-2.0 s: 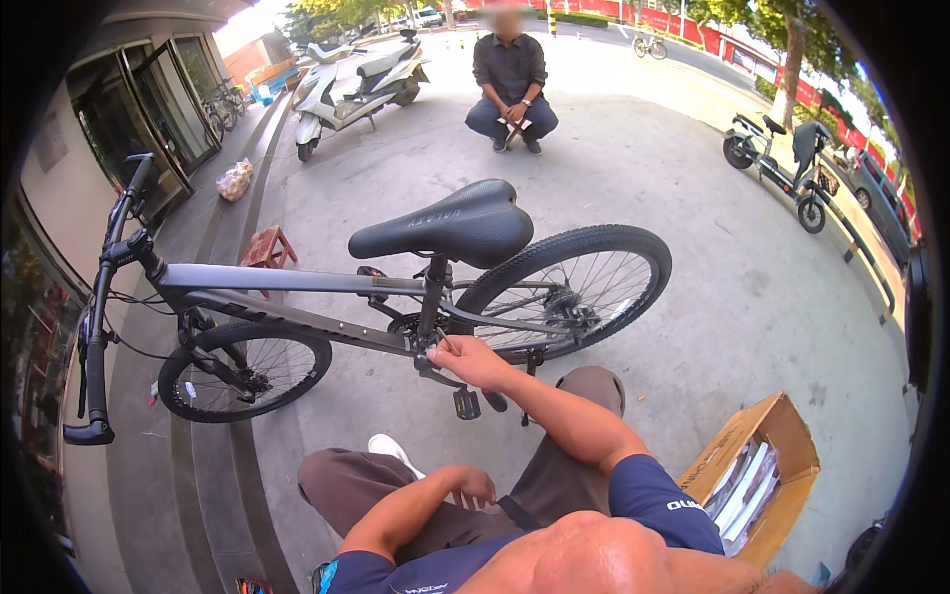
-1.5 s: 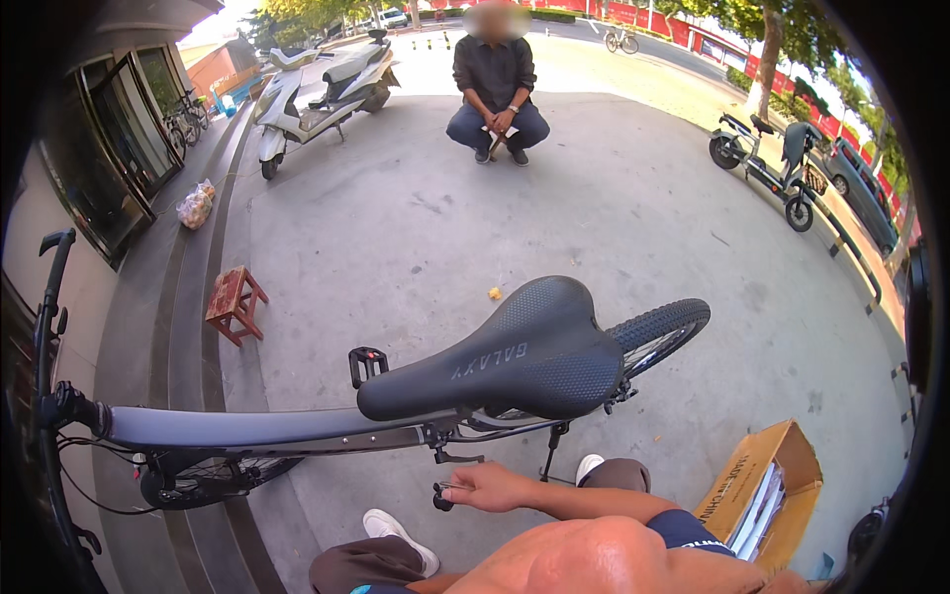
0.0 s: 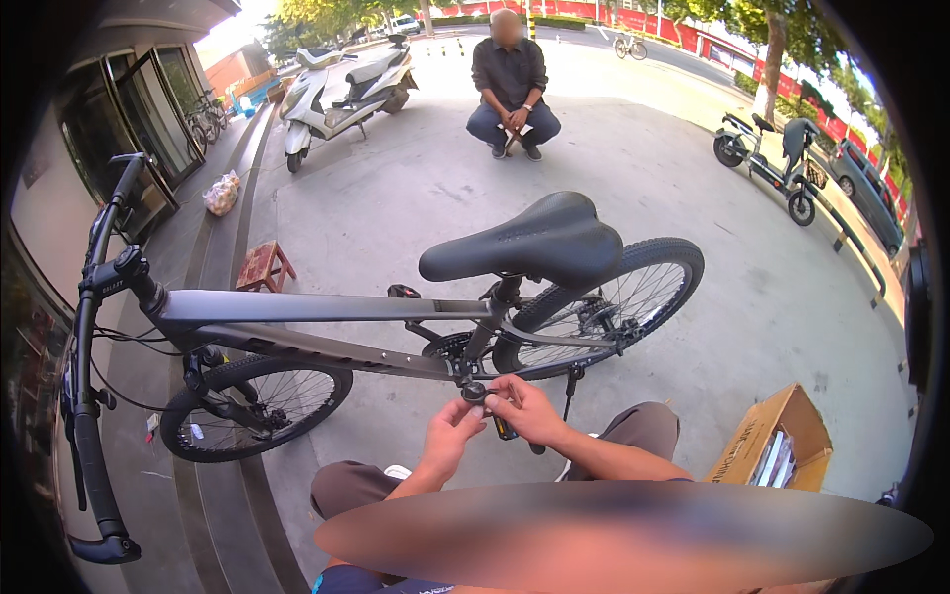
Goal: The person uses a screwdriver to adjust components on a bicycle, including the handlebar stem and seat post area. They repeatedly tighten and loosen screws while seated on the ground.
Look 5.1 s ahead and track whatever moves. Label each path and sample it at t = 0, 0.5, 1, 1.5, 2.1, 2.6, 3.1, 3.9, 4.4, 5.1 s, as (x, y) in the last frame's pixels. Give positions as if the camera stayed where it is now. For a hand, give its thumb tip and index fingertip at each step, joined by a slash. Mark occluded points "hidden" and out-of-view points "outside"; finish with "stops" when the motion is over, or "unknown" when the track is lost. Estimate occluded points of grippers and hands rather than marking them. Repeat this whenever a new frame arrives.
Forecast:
black bicycle bell: (475, 394) (494, 403) (493, 400) (490, 400) (489, 404) (489, 406) (493, 411) (490, 423) stops
left hand: (476, 407)/(480, 400) (479, 413)/(483, 412) (472, 412)/(479, 411) (469, 410)/(477, 410) (470, 413)/(474, 414) (471, 415)/(475, 414) (478, 423)/(482, 414) (478, 433)/(473, 428) (478, 432)/(472, 427) (483, 427)/(477, 418)
right hand: (491, 394)/(488, 390) (481, 412)/(486, 399) (482, 409)/(485, 401) (483, 408)/(484, 400) (482, 409)/(481, 400) (479, 414)/(480, 404) (478, 415)/(485, 405) (471, 438)/(487, 415) (470, 436)/(488, 415) (475, 428)/(490, 413)

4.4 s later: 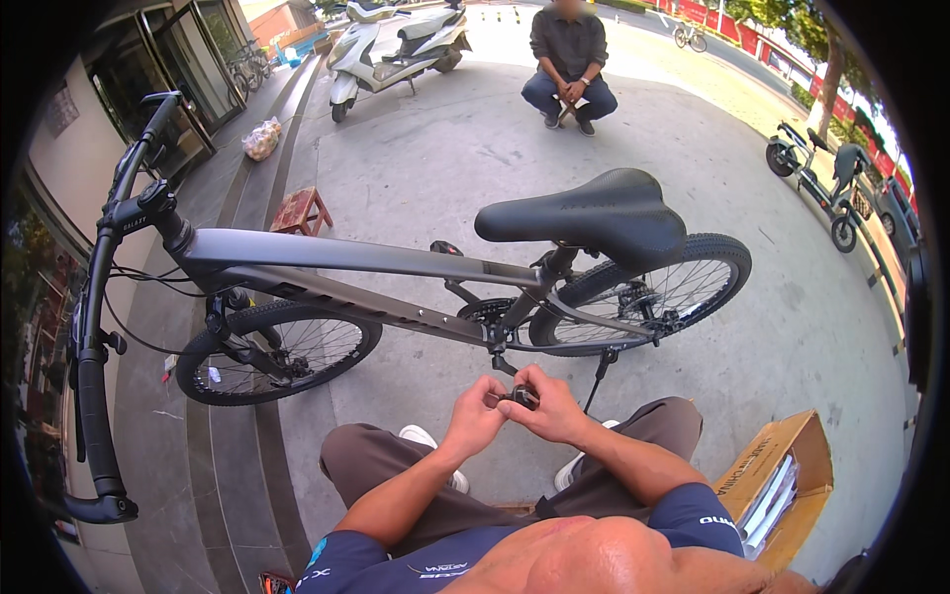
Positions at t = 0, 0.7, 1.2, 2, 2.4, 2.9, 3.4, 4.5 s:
black bicycle bell: (522, 396) (527, 395) (531, 389) (526, 373) (524, 370) (519, 362) (519, 367) (524, 386)
green and orange screwdriver: hidden hidden (556, 422) (552, 411) (554, 395) (557, 375) hidden (568, 405)
left hand: (507, 404)/(502, 398) (513, 400)/(508, 390) (523, 401)/(521, 378) (518, 389)/(515, 369) (505, 374)/(516, 381) (505, 379)/(505, 367) (507, 381)/(505, 370) (510, 396)/(518, 382)
right hand: (500, 408)/(520, 388) (506, 400)/(522, 386) (521, 377)/(524, 379) (529, 384)/(511, 361) (528, 392)/(511, 357) (522, 380)/(516, 347) (516, 386)/(516, 351) (539, 400)/(515, 370)

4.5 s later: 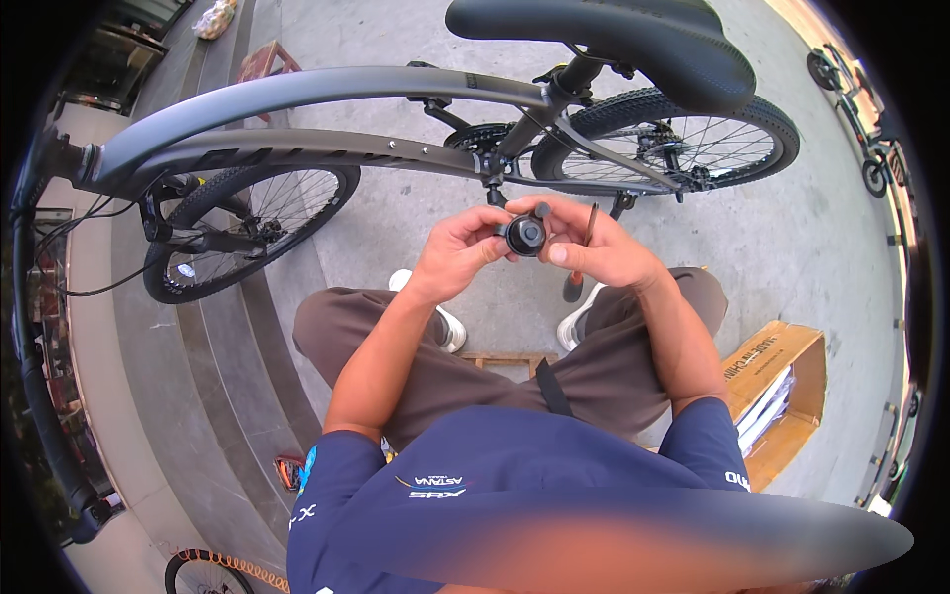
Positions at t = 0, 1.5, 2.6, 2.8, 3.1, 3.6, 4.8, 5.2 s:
black bicycle bell: (525, 235) (537, 195) (553, 194) (552, 194) (561, 189) (538, 205) (507, 237) (331, 97)
green and orange screwdriver: (580, 264) (566, 272) (582, 267) (582, 267) (575, 268) (562, 272) (533, 289) (438, 200)
left hand: (507, 246)/(518, 227) (634, 399)/(656, 434) (783, 559)/(752, 546) (777, 549)/(739, 540) (666, 354)/(630, 374) (505, 241)/(502, 204) (469, 261)/(468, 232) (114, 445)/(108, 426)
right hand: (544, 256)/(514, 213) (537, 178)/(536, 206) (556, 175)/(556, 203) (555, 175)/(555, 205) (561, 171)/(559, 199) (545, 191)/(530, 201) (521, 228)/(498, 228) (350, 33)/(325, 94)

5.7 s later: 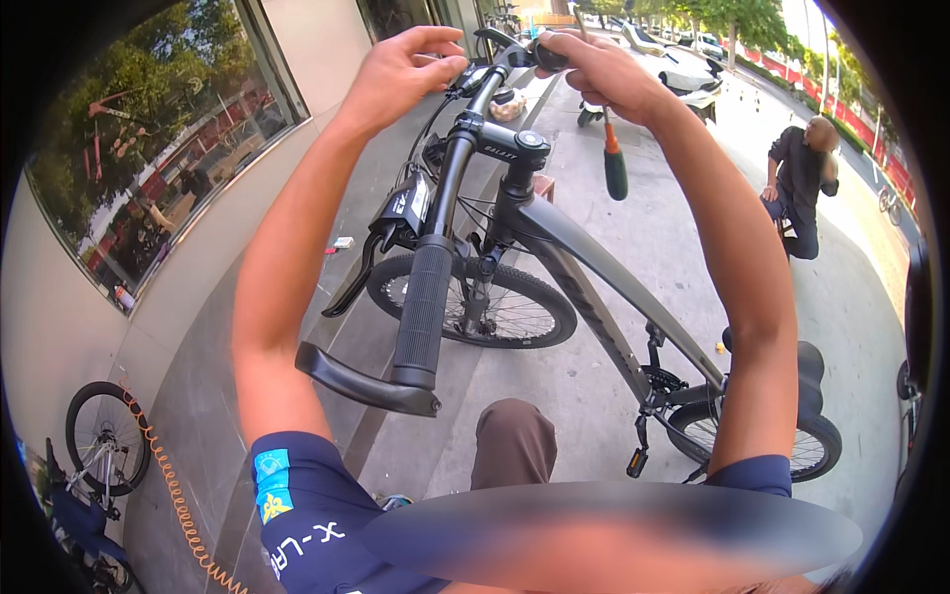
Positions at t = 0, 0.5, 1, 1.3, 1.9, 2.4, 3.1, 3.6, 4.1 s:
black bicycle bell: (548, 55) (503, 68) (505, 89) (501, 69) stops
green and orange screwdriver: (609, 131) (561, 138) (562, 162) (563, 137) (555, 147) (565, 155) (687, 401) (622, 479) (615, 488)
left hand: (460, 63)/(459, 40) (477, 79)/(471, 70) (464, 107)/(475, 79) (459, 110)/(473, 82) (491, 78)/(483, 58) (487, 75)/(479, 53) (498, 333)/(507, 339) (646, 464)/(659, 455) (638, 456)/(641, 448)
right hand: (544, 38)/(541, 63) (498, 54)/(498, 85) (501, 71)/(502, 103) (488, 54)/(510, 84) (510, 56)/(507, 81) (524, 66)/(520, 87) (709, 307)/(689, 319) (668, 436)/(650, 435) (655, 442)/(639, 435)

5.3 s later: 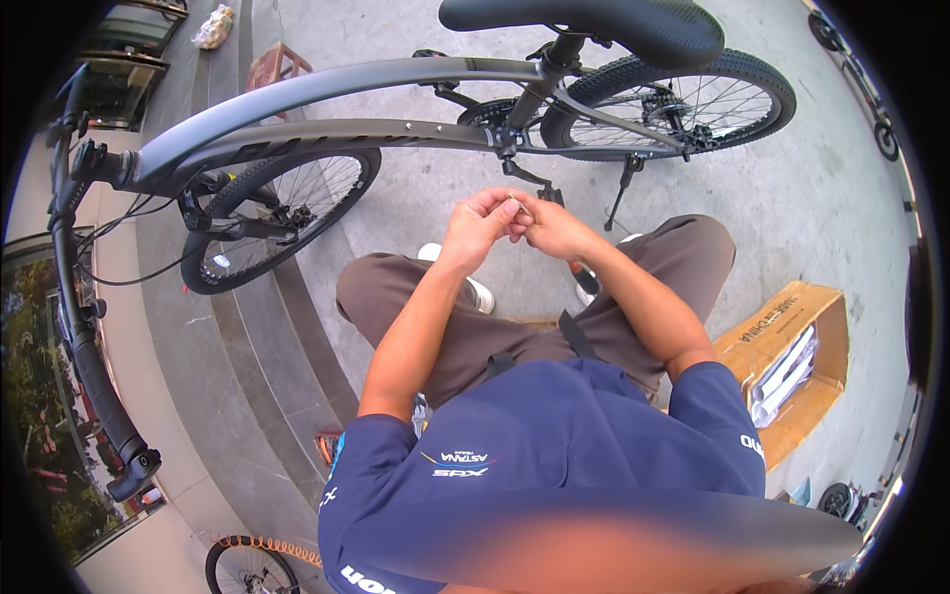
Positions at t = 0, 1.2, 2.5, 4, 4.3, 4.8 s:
black bicycle bell: hidden hidden (68, 125) (73, 106) stops
green and orange screwdriver: (572, 261) (536, 235) (189, 90) (161, 112) (160, 106) (158, 102)
gray mountain bike: (419, 101) (419, 101) (318, 140) (290, 144) stops
left hand: (510, 201)/(520, 198) (469, 174)/(472, 171) (77, 132)/(65, 121) (81, 114)/(77, 91) unknown
right hand: (515, 224)/(503, 208) (499, 192)/(473, 163) (137, 89)/(109, 88) (115, 108)/(117, 102) (112, 105)/(114, 106) (106, 112)/(115, 111)

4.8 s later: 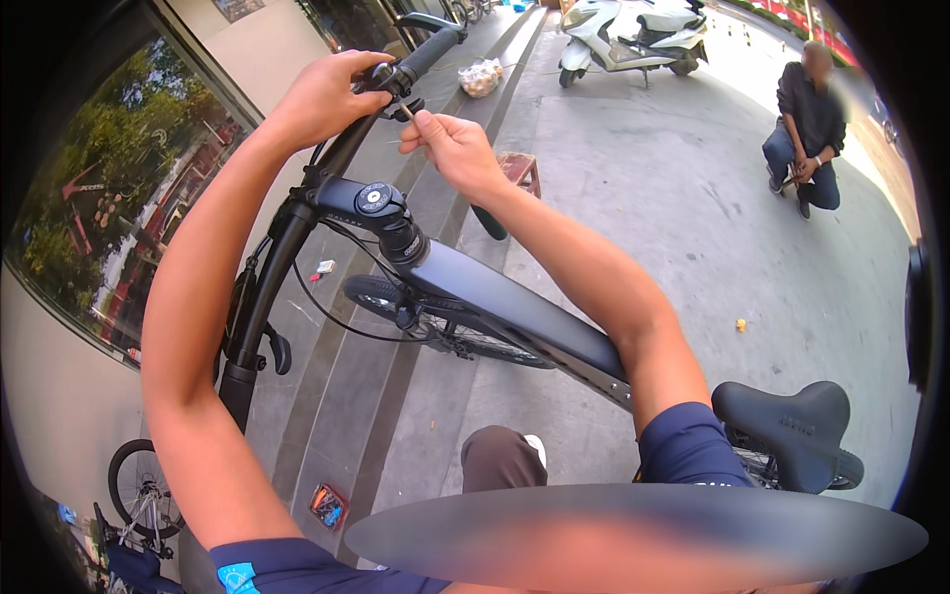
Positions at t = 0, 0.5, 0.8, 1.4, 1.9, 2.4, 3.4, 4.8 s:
left hand: (381, 95)/(390, 60) (382, 95)/(390, 60) (385, 95)/(392, 60) (383, 96)/(391, 60) (383, 96)/(390, 61) (383, 96)/(390, 60) (388, 101)/(401, 48) (393, 106)/(413, 94)

